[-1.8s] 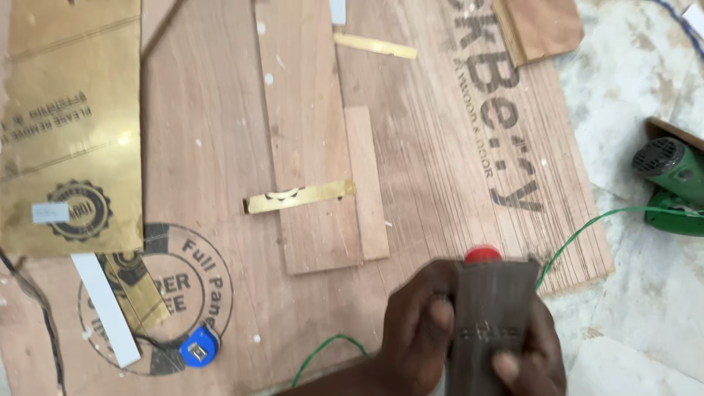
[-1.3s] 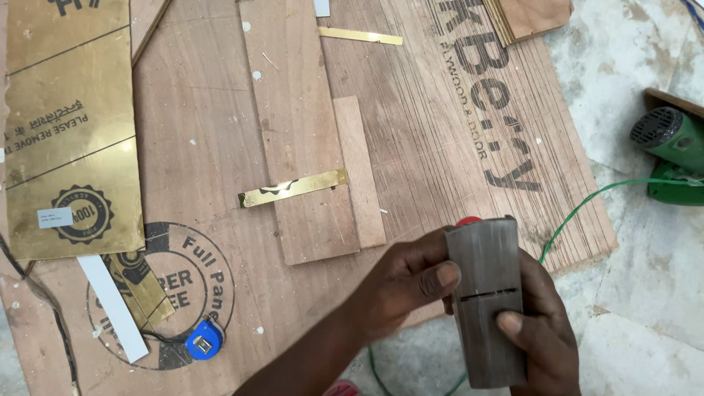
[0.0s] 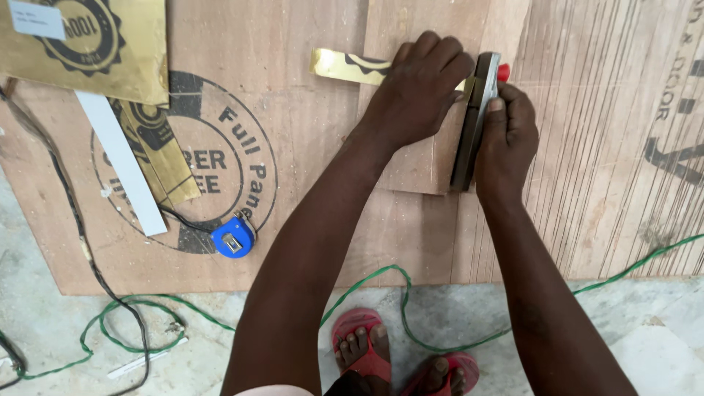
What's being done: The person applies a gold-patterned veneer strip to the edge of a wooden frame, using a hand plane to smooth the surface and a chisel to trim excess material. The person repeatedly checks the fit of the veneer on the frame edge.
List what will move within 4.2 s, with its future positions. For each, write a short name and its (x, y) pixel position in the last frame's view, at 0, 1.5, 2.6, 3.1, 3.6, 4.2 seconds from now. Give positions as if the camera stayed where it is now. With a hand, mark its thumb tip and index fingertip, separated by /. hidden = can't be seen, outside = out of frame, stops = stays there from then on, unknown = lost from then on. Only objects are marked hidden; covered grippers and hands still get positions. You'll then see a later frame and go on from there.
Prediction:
metal hand plane with red knob: (476, 121) (477, 108) (478, 107) (478, 98) (478, 106) (478, 111)
short gold veneer strip with black pattern: (380, 73) (375, 61) (379, 59) (375, 52) (371, 53) (374, 58)
left hand: (462, 97)/(466, 70) (467, 86)/(465, 61) (454, 84)/(459, 77) stops
right hand: (495, 101)/(490, 85) (499, 83)/(495, 73) (501, 80)/(495, 73) (500, 77)/(493, 74) (499, 86)/(492, 85) (502, 86)/(493, 82)

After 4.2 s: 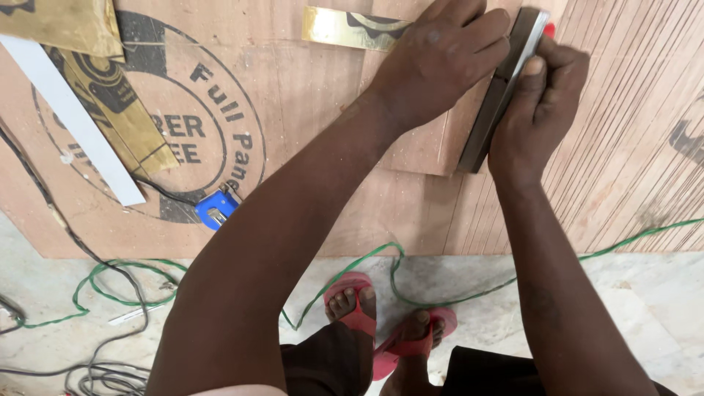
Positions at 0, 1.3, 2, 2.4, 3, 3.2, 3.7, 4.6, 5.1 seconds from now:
metal hand plane with red knob: (504, 89) (501, 99) (517, 68) (509, 84) (511, 77) (503, 88) (502, 93) stops
right hand: (539, 62)/(529, 55) (543, 61)/(533, 54) (548, 57)/(536, 63) (545, 60)/(532, 67) (543, 58)/(536, 53) (542, 55)/(533, 51) (541, 58)/(532, 56) (536, 71)/(527, 74) (552, 40)/(541, 59)

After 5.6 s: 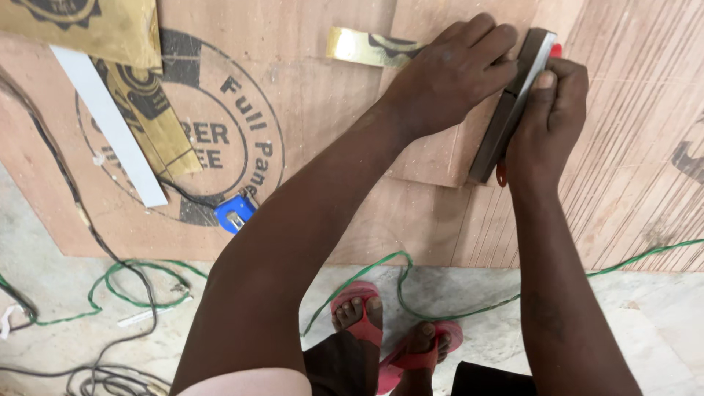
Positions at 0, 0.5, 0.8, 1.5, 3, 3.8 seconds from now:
metal hand plane with red knob: (514, 105) (514, 105) (517, 96) (504, 120) (513, 109) (506, 113)

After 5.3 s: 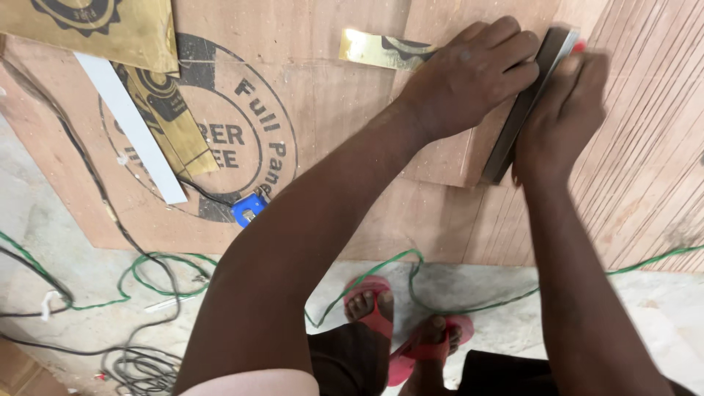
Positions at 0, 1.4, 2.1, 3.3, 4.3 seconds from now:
metal hand plane with red knob: (531, 105) (531, 103) (533, 93) (536, 84) (538, 78)
right hand: (573, 71)/(555, 83) (575, 67)/(554, 77) (578, 63)/(557, 72) (581, 56)/(559, 64) (581, 50)/(560, 61)

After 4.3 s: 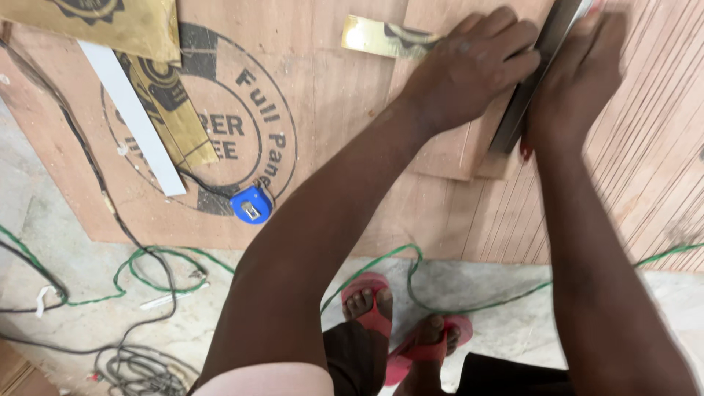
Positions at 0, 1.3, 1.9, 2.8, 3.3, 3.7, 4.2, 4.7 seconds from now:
metal hand plane with red knob: (540, 72) (536, 74) (536, 89) (515, 131) (598, 113) (597, 144) (596, 144) (588, 142)
left hand: (515, 66)/(528, 59) (514, 66)/(523, 62) (515, 75)/(528, 65) (511, 72)/(525, 66) (516, 84)/(535, 53) (501, 88)/(539, 46) (498, 86)/(529, 49) (506, 76)/(520, 49)
right hand: (583, 42)/(562, 54) (581, 48)/(561, 63) (584, 54)/(556, 71) (561, 85)/(546, 92) (648, 66)/(629, 81) (639, 109)/(620, 114) (637, 106)/(617, 114) (631, 100)/(618, 108)

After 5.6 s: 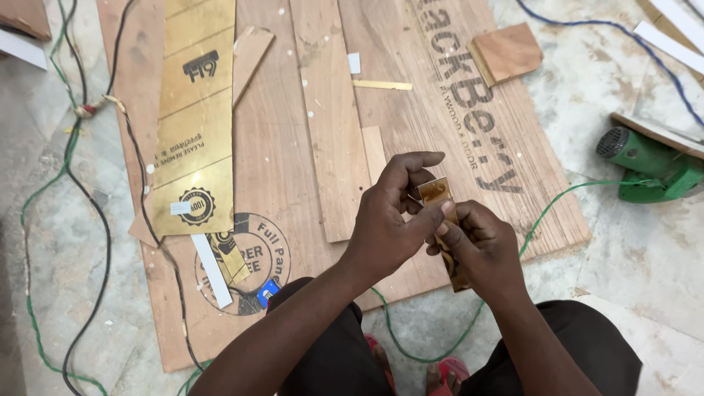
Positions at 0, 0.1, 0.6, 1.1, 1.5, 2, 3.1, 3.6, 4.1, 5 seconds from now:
short gold veneer strip with black pattern: (445, 233) (454, 241) (482, 277) (513, 293) (523, 302) (532, 308) (531, 307) (526, 296) outside hidden
left hand: (447, 204)/(437, 159) (455, 213)/(447, 165) (501, 250)/(487, 236) (472, 247)/(494, 241) (515, 263)/(518, 243) (523, 269)/(531, 249) (504, 252)/(526, 244) (513, 242)/(518, 236) unknown
right hand: (440, 222)/(435, 218) (446, 230)/(443, 225) (469, 265)/(465, 256) (503, 273)/(493, 265) (511, 284)/(502, 274) (522, 288)/(511, 282) (523, 286)/(510, 279) (514, 273)/(502, 266) outside unknown

